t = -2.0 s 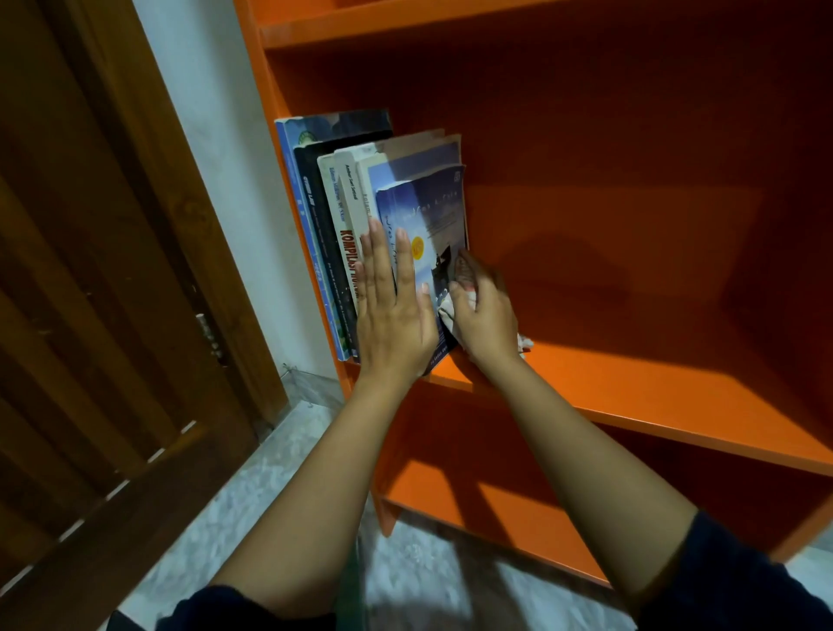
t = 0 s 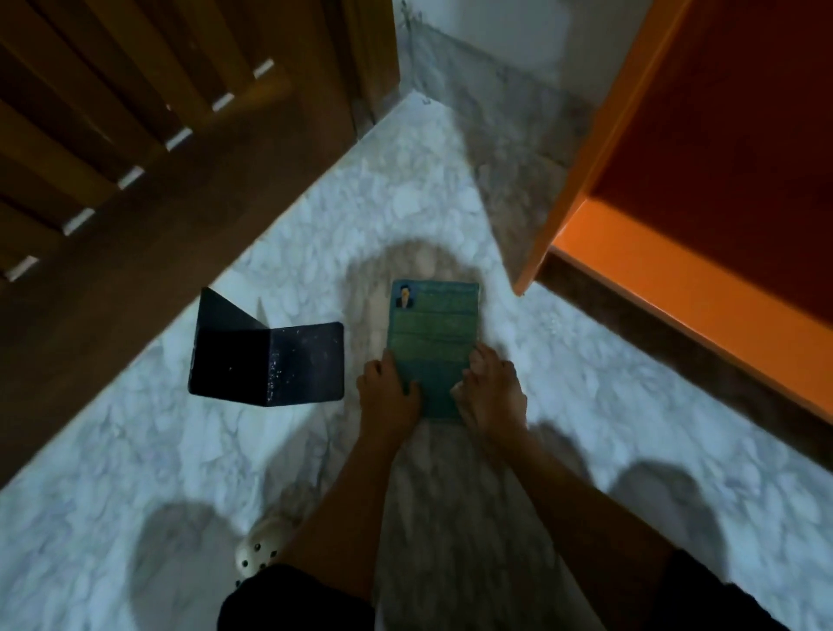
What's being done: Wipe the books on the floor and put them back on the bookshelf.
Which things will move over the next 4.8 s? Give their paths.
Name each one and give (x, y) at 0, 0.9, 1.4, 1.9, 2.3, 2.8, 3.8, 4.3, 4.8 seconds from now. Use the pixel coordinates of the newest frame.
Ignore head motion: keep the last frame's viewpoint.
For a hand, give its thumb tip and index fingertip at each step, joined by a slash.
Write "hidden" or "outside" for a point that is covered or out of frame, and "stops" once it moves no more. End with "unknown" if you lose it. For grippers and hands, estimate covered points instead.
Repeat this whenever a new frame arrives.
teal paperback book: (433, 346) (473, 298) hidden hidden hidden hidden hidden hidden hidden
white and pink cloth: (463, 388) (572, 341) hidden hidden hidden hidden hidden hidden hidden
left hand: (413, 381)/(384, 350) (442, 345)/(420, 307) unknown
right hand: (463, 375)/(469, 347) (551, 338)/(552, 258) unknown

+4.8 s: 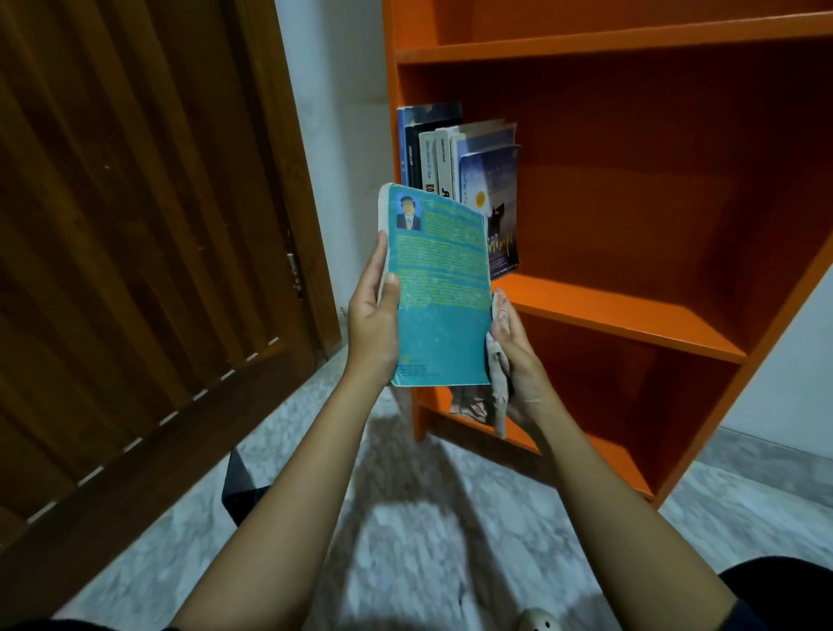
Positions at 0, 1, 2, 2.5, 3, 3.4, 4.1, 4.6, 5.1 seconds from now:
teal paperback book: (439, 289) (405, 284) (454, 322) (451, 269) (520, 217) (507, 222) (491, 219) stops
white and pink cloth: (492, 375) (442, 338) (492, 271) (491, 320) (562, 258) (544, 252) (514, 253) (507, 253) (507, 261)
left hand: (392, 278)/(378, 239) (368, 267)/(364, 255) (424, 238)/(419, 215) (394, 202)/(389, 184) (486, 148)/(464, 113) (490, 186)/(471, 151) (487, 214)/(471, 169) stops
right hand: (482, 322)/(483, 292) (428, 343)/(436, 294) (501, 257)/(516, 223) (502, 307)/(512, 267) (556, 225)/(562, 199) (534, 227)/(540, 203) (508, 223)/(514, 204) (510, 240)/(509, 257) (516, 244)/(514, 233)

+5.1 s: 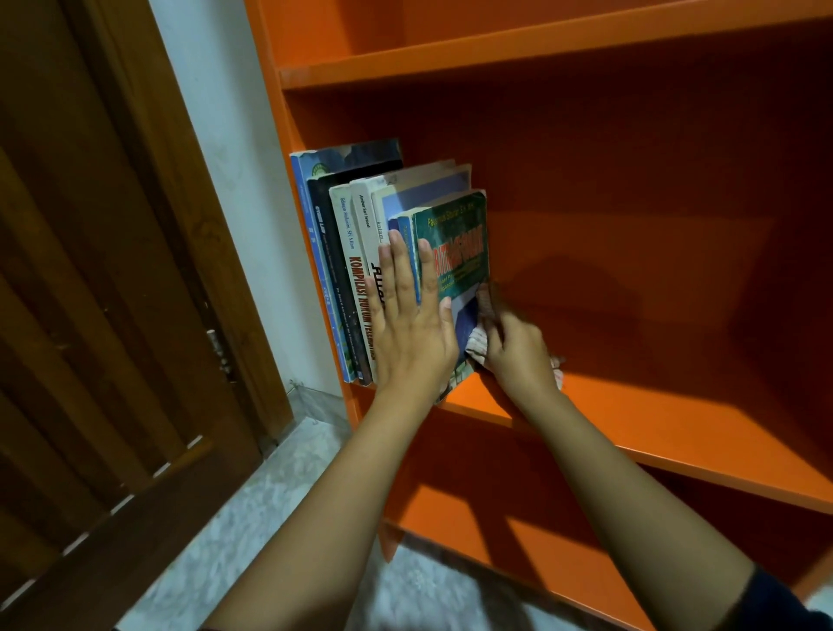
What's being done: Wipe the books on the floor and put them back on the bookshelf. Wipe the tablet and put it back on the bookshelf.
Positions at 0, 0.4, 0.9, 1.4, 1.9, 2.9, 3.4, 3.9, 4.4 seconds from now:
teal paperback book: (452, 286) (454, 286) (457, 289) (469, 284) stops
white and pink cloth: (479, 342) (478, 340) (492, 337) (394, 445) (254, 623) (265, 559) (282, 525) (216, 552) (212, 615)
black L-shaped metal bookend (tablet): outside outside outside outside outside (234, 574) outside outside (244, 601)
left hand: (442, 296)/(408, 239) (446, 304)/(409, 241) (442, 311)/(417, 240) (326, 444)/(326, 391) outside (177, 585)/(161, 537) (210, 563)/(207, 488) (195, 545)/(192, 468) (124, 526)/(173, 466)
right hand: (488, 321)/(484, 303) (485, 315)/(482, 284) (505, 319)/(498, 309) (404, 415)/(406, 368) (256, 607)/(260, 559) (276, 521)/(278, 479) (287, 498)/(281, 453) (218, 522)/(193, 470) (210, 566)/(169, 530)

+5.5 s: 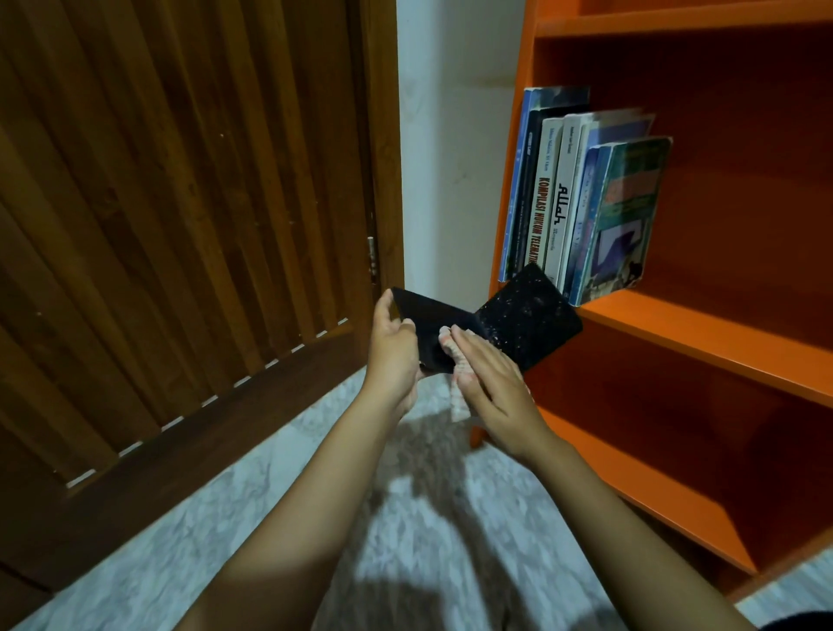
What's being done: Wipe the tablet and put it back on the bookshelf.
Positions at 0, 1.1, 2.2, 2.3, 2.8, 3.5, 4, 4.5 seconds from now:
white and pink cloth: (459, 371) (507, 368) (522, 298) (522, 296) (504, 339) (492, 348) (503, 353) (531, 343)
black L-shaped metal bookend (tablet): (484, 325) (467, 327) (488, 366) (490, 366) (464, 307) (447, 304) (441, 314) (465, 329)
left hand: (408, 321)/(393, 288) (439, 314)/(425, 266) (483, 327)/(476, 270) (486, 327)/(478, 267) (442, 302)/(438, 253) (416, 301)/(401, 256) (395, 297)/(382, 260) (456, 325)/(447, 290)
right hand: (460, 366)/(453, 325) (509, 312)/(500, 301) (507, 283)/(504, 241) (506, 288)/(503, 242) (470, 347)/(456, 308) (456, 359)/(438, 324) (507, 321)/(512, 296) (534, 282)/(534, 275)

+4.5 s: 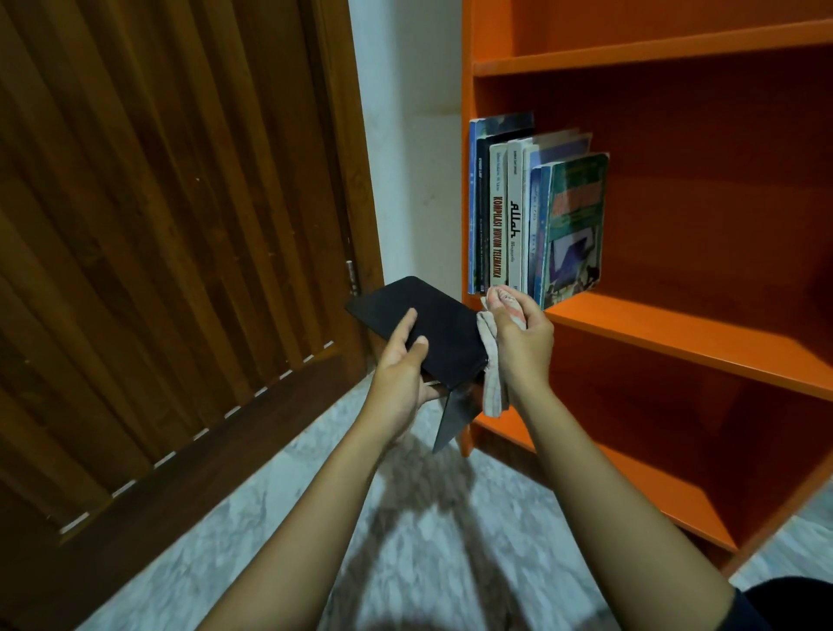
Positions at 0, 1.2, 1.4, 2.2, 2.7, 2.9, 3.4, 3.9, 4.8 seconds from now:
white and pink cloth: (496, 349) (487, 357) (489, 365) (444, 386) (452, 405) (464, 388) (412, 381) (428, 370) (439, 366)
black L-shaped metal bookend (tablet): (432, 341) (431, 324) (427, 329) (402, 384) (383, 365) (380, 351) (407, 325) (412, 319) (414, 323)
left hand: (423, 338)/(414, 307) (394, 334)/(390, 305) (382, 331)/(385, 306) (372, 366)/(365, 333) (356, 373)/(351, 333) (356, 369)/(350, 326) (371, 352)/(360, 299) (373, 344)/(363, 293) (389, 329)/(366, 278)
right hand: (492, 293)/(493, 286) (502, 317)/(516, 288) (491, 317)/(510, 293) (439, 374)/(415, 347) (433, 373)/(422, 336) (449, 346)/(445, 314) (403, 358)/(411, 337) (429, 362)/(417, 331) (438, 360)/(450, 292)

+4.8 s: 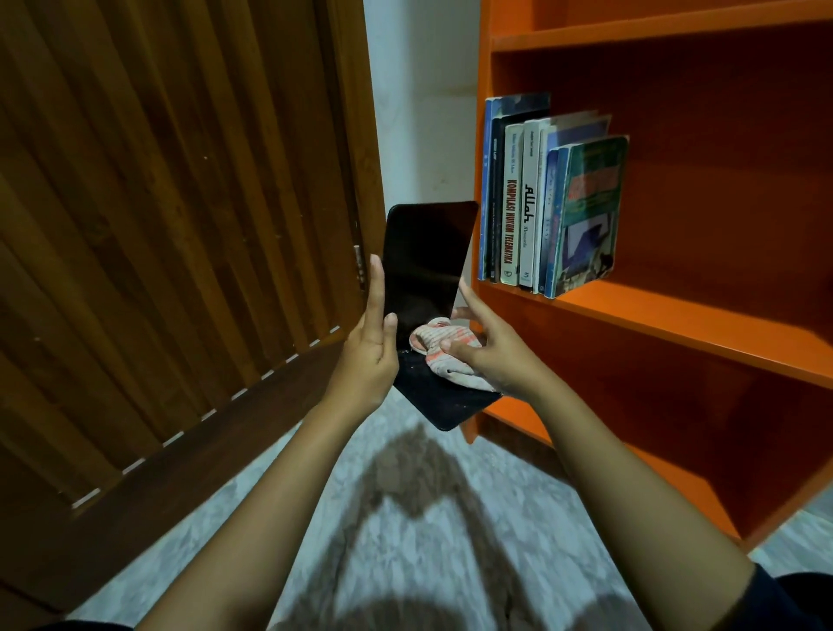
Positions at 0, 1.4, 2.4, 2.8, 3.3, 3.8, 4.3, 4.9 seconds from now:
white and pink cloth: (449, 351) (434, 400) (448, 384) (463, 384) (460, 382) (520, 347) (443, 359) (492, 306)
black L-shaped metal bookend (tablet): (427, 306) (417, 314) (411, 309) (425, 333) (435, 366) (415, 365) (440, 323) (472, 348)
left hand: (400, 311)/(380, 258) (398, 343)/(379, 287) (399, 339)/(377, 282) (407, 352)/(388, 296) (410, 362)/(402, 310) (388, 367)/(372, 315) (421, 362)/(406, 311) (455, 363)/(456, 302)
right hand: (448, 344)/(462, 276) (427, 386)/(415, 368) (414, 402)/(393, 379) (435, 378)/(422, 366) (455, 368)/(452, 356) (525, 316)/(518, 310) (458, 342)/(468, 315) (513, 274)/(515, 258)

